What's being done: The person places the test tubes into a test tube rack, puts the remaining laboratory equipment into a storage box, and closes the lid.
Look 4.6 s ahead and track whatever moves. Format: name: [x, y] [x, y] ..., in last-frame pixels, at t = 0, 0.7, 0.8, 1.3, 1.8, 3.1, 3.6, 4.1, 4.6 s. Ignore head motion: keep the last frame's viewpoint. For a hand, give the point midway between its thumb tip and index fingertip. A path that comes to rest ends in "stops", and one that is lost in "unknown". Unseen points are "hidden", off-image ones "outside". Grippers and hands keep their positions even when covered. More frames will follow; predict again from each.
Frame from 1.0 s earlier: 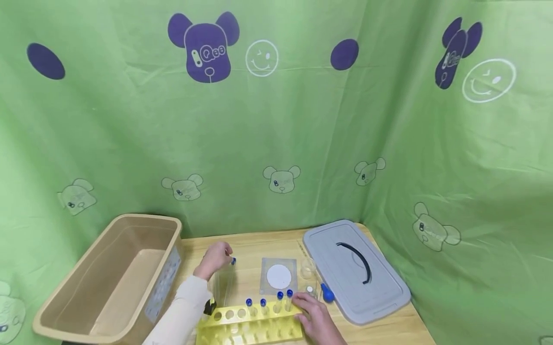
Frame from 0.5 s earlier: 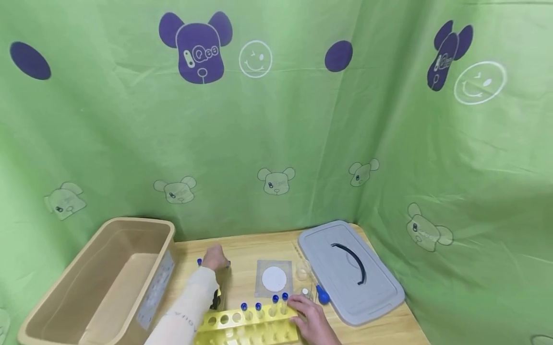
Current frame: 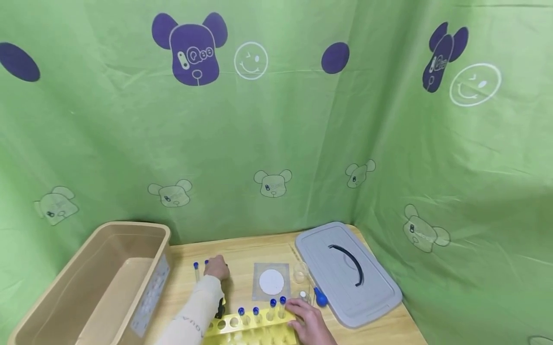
clear test tube with blue cap: [224, 278] [225, 272] [226, 272] [222, 275] [224, 298] [234, 321] stops
left hand: [237, 265] [241, 257] [242, 254] [236, 258] [238, 284] [251, 313] [251, 317] [251, 316] [234, 295]

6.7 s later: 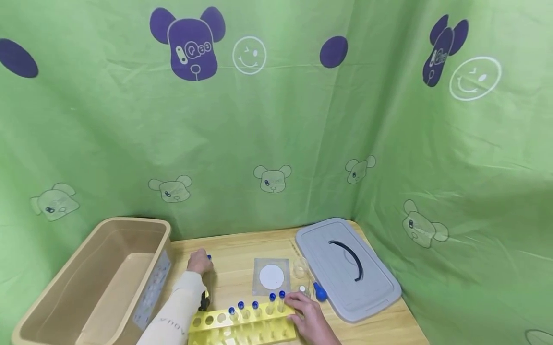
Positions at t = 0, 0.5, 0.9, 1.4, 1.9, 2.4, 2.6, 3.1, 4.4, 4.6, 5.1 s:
clear test tube with blue cap: [208, 276] [209, 275] [210, 275] [212, 265] [209, 265] [206, 274] [207, 280] [214, 297] [222, 314] stops
left hand: [222, 263] [224, 263] [225, 262] [225, 249] [223, 250] [220, 262] [222, 269] [229, 287] [235, 308] stops

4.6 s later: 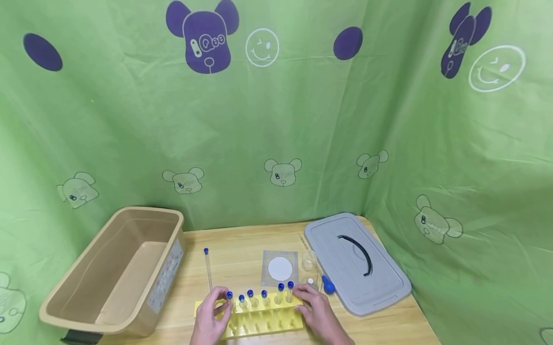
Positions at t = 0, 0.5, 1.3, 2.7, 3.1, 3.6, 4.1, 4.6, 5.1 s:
clear test tube with blue cap: [208, 270] [208, 270] [208, 270] hidden [211, 259] [213, 253] [209, 270] [211, 284] [216, 295]
left hand: [246, 298] [245, 300] [218, 253] [221, 261] [223, 245] [226, 239] [223, 261] [227, 278] [232, 289]

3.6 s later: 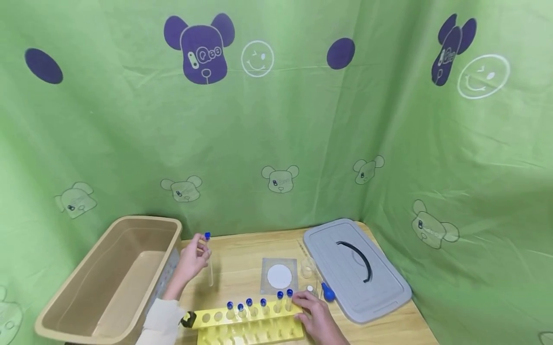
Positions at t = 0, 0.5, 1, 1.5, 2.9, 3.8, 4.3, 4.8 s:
clear test tube with blue cap: [243, 315] [243, 315] [243, 315] [243, 315] [243, 315] [243, 315] [242, 311] [241, 277]
clear test tube with blue cap: [232, 315] [232, 315] [232, 315] [232, 315] [232, 315] [232, 315] [230, 310] [230, 278]
clear test tube with blue cap: [210, 260] [206, 277] [209, 292] [214, 303] [219, 317] [219, 316] [218, 311] [219, 278]
yellow test tube rack: [250, 323] [250, 323] [250, 323] [250, 323] [250, 323] [249, 323] [248, 319] [247, 287]
left hand: [225, 246] [221, 268] [225, 285] [230, 297] [232, 308] [220, 313] [220, 308] [220, 276]
right hand: [305, 304] [306, 304] [305, 303] [305, 303] [306, 303] [305, 302] [305, 299] [304, 271]

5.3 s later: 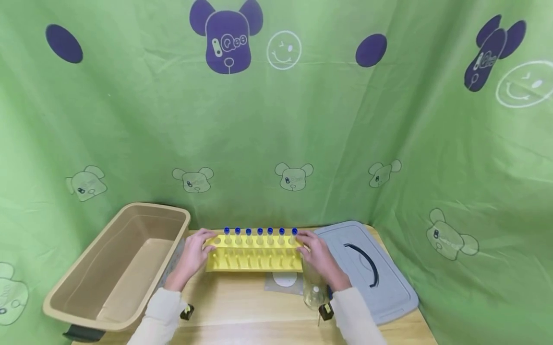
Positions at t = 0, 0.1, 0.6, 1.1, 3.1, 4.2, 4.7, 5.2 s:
clear test tube with blue cap: [250, 241] [250, 236] [248, 225] stops
clear test tube with blue cap: [239, 241] [240, 236] [237, 225] stops
clear test tube with blue cap: [228, 241] [229, 236] [227, 225] [230, 227] stops
yellow test tube rack: [255, 252] [255, 246] [254, 234] stops
tan plastic storage box: [124, 270] [124, 270] [124, 270] [124, 270] hidden [126, 285] [142, 290] [158, 295]
left hand: [231, 239] [232, 234] [233, 225] [236, 225] unknown
right hand: [309, 241] [308, 236] [303, 223] [302, 225] [324, 244] [325, 288] [327, 287] [329, 282]

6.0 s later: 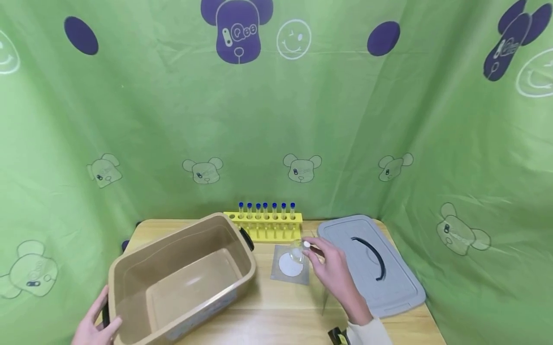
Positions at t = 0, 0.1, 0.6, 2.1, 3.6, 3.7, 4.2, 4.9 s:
tan plastic storage box: [181, 279] [184, 280] [194, 272] [199, 264] stops
glass alcohol lamp: [299, 253] [294, 249] [259, 244] [186, 263] [185, 279] stops
left hand: [131, 298] [133, 295] [149, 269] [153, 262] stops
right hand: [315, 245] [309, 242] [276, 236] [199, 256] [193, 256] [196, 251] [248, 230] [326, 242]

